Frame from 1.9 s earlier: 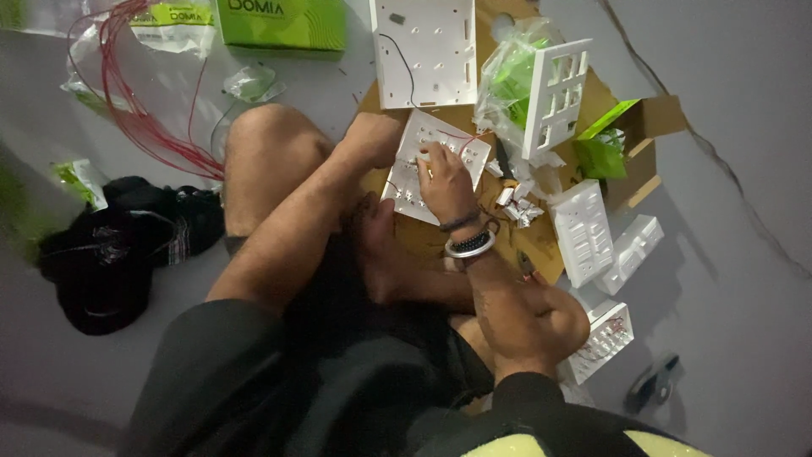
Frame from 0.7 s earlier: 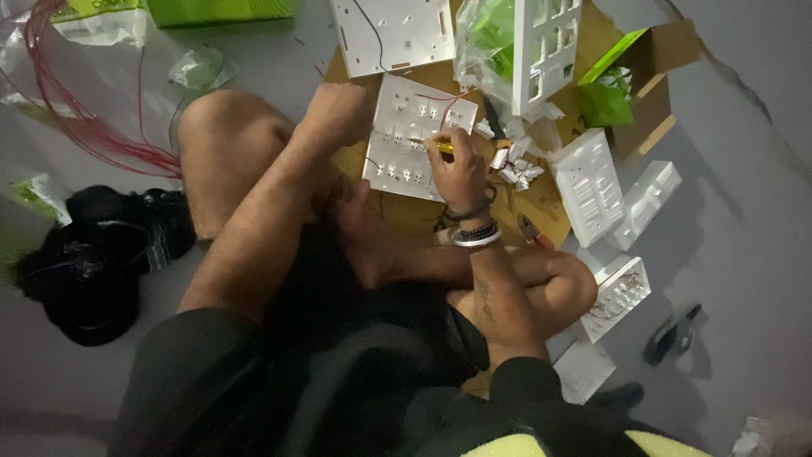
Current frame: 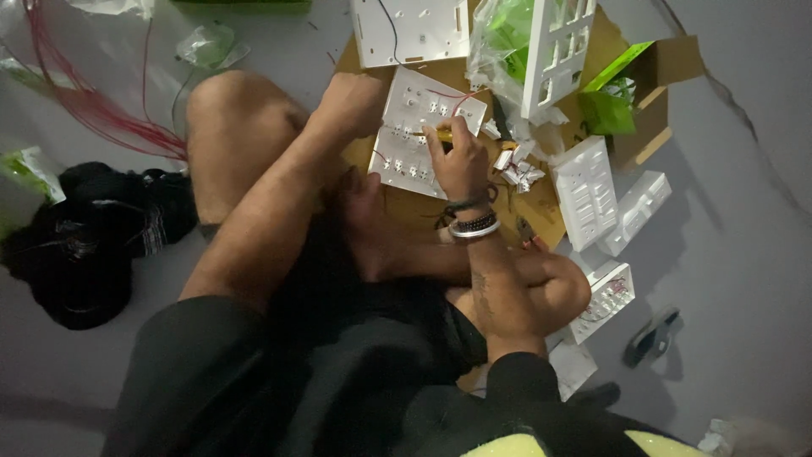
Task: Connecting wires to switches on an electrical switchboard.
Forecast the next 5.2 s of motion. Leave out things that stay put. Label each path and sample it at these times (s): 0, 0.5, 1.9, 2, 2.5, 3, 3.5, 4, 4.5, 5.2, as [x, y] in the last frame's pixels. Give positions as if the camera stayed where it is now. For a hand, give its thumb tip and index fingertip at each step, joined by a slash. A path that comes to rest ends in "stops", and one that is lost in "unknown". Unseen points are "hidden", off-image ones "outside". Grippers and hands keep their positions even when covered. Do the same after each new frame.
yellow-handled screwdriver: [436, 136] [438, 133] [437, 135] [439, 136] [449, 124] [437, 97] [431, 89] stops
left hand: [374, 114]/[373, 97] [374, 112]/[371, 105] [381, 100]/[388, 76] [377, 104]/[382, 91] [379, 107]/[378, 99] [374, 109]/[373, 106] stops
right hand: [426, 129]/[441, 127] [427, 127]/[445, 128] [425, 129]/[438, 117] [428, 130]/[439, 117] [434, 120]/[449, 115] [431, 88]/[448, 70] [426, 90]/[436, 50] [417, 86]/[434, 35] stops

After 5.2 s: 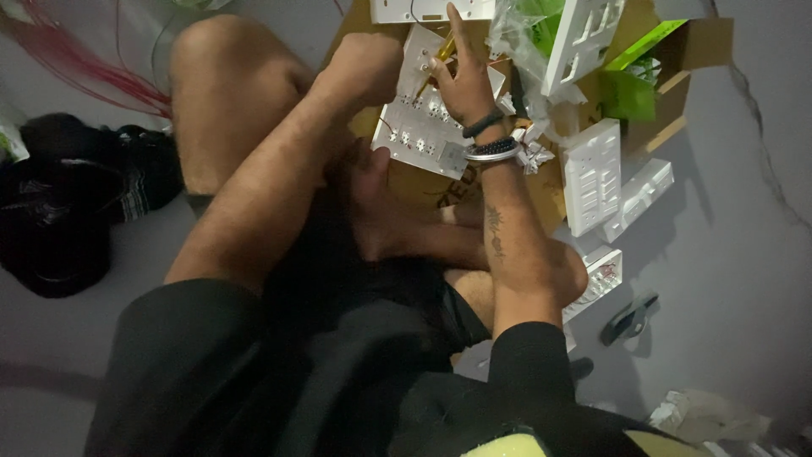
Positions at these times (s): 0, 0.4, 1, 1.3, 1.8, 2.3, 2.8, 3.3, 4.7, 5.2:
yellow-handled screwdriver: [439, 60] [434, 63] [430, 68] [472, 65] [422, 123] [411, 118] [447, 115] [485, 111] [463, 119] [453, 113]
left hand: [380, 85]/[380, 76] [379, 81]/[376, 72] [375, 84]/[370, 75] [381, 89]/[373, 78] [379, 78]/[372, 74] [386, 76]/[373, 74] [393, 87]/[386, 76] [386, 80]/[383, 76] [396, 82]/[392, 73] [393, 86]/[388, 79]
right hand: [431, 61]/[454, 6] [425, 68]/[447, 11] [420, 73]/[442, 19] [456, 67]/[498, 26] [419, 115]/[425, 101] [414, 114]/[418, 92] [416, 124]/[419, 99] [477, 102]/[488, 91] [451, 108]/[472, 105] [448, 114]/[461, 98]

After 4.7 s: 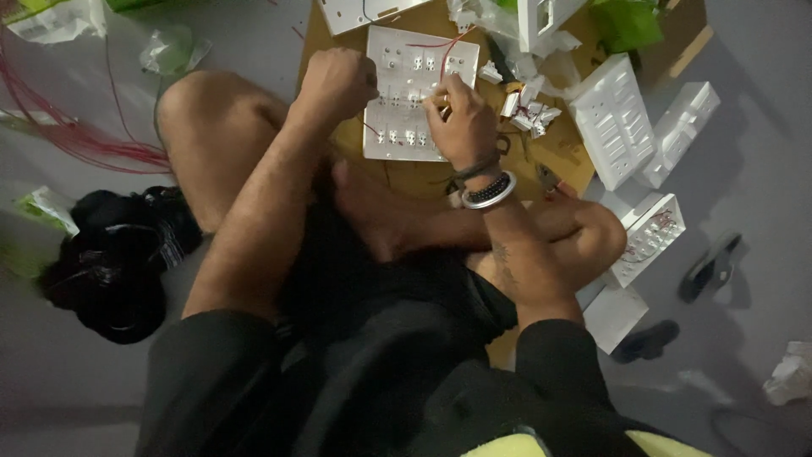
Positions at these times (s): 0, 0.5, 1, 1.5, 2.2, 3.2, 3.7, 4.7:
yellow-handled screwdriver: [439, 104] [429, 102] [427, 104] [423, 106] [428, 116] [417, 112] [412, 110] [448, 94]
right hand: [424, 98]/[443, 88] [424, 105]/[432, 85] [427, 108]/[433, 86] [419, 106]/[421, 79] [418, 111]/[418, 104] [401, 149]/[404, 103] [419, 97]/[414, 100] [440, 94]/[442, 92]

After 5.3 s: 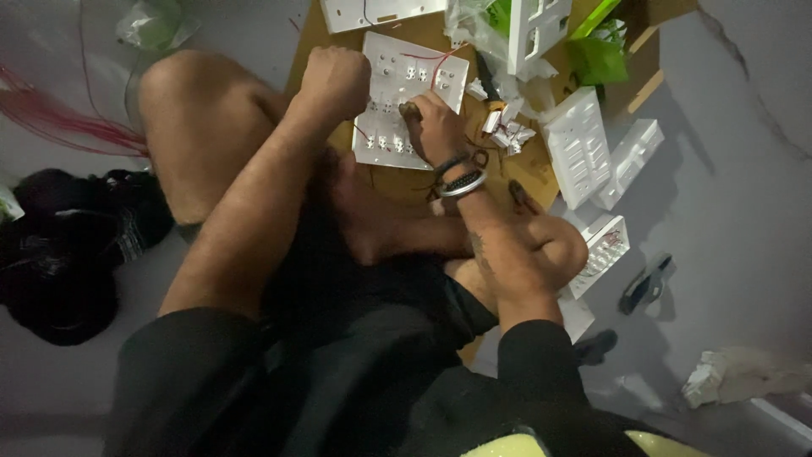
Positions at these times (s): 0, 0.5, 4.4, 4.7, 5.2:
yellow-handled screwdriver: [411, 113] [451, 87] [437, 78] [435, 98] [452, 127]
left hand: [352, 89]/[350, 88] [350, 87]/[349, 85] [349, 63]/[352, 60] [362, 73]/[357, 61] [363, 88]/[360, 84]
right hand: [404, 106]/[408, 107] [434, 74]/[440, 90] [426, 81]/[428, 68] [432, 102]/[432, 90] [442, 126]/[447, 112]

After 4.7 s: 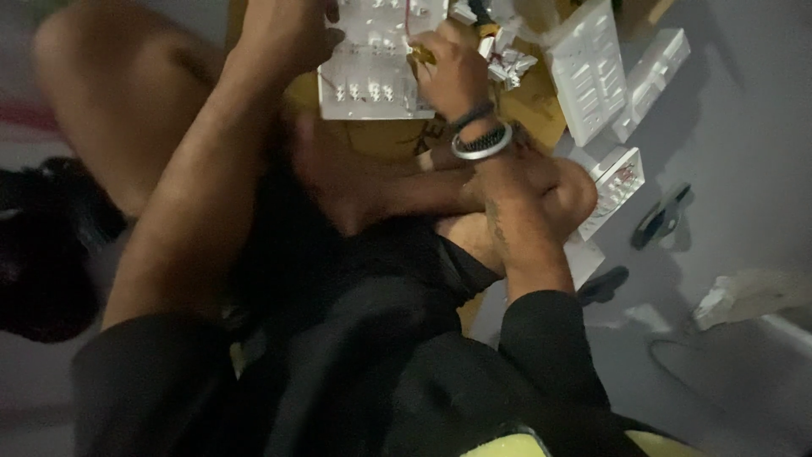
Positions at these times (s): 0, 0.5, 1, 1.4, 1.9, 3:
yellow-handled screwdriver: [421, 53] [444, 88] [452, 82] [438, 74] [436, 59] [428, 58]
left hand: [334, 30]/[328, 15] [338, 48]/[334, 43] [329, 47]/[328, 42] [320, 42]/[306, 16] [328, 34]/[314, 9] [325, 27]/[318, 14]
right hand: [418, 58]/[417, 43] [433, 87]/[437, 70] [444, 70]/[447, 40] [436, 60]/[442, 40] [425, 57]/[442, 42] [415, 57]/[425, 30]

